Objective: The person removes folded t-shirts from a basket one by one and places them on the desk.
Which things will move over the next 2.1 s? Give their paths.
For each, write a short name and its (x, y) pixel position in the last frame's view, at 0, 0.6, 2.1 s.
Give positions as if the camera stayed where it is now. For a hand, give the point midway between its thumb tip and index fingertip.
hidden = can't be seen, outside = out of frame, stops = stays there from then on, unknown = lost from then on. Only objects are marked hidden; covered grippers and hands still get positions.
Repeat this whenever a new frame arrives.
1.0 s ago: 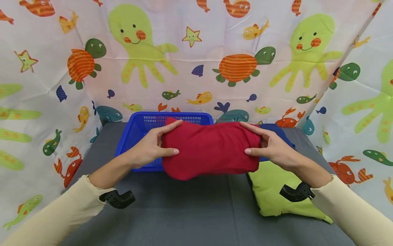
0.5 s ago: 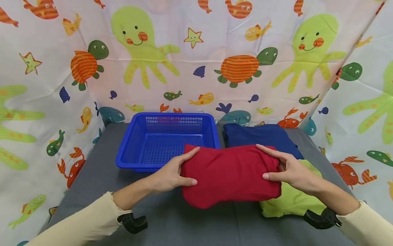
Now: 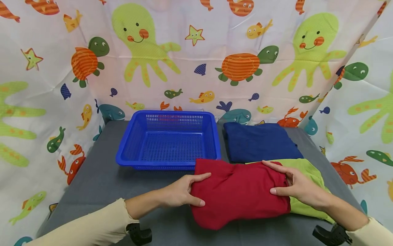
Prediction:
folded red t-shirt: (239, 192) (222, 197) (215, 202)
left hand: (211, 187) (195, 188) (184, 193)
right hand: (266, 174) (249, 182) (241, 189)

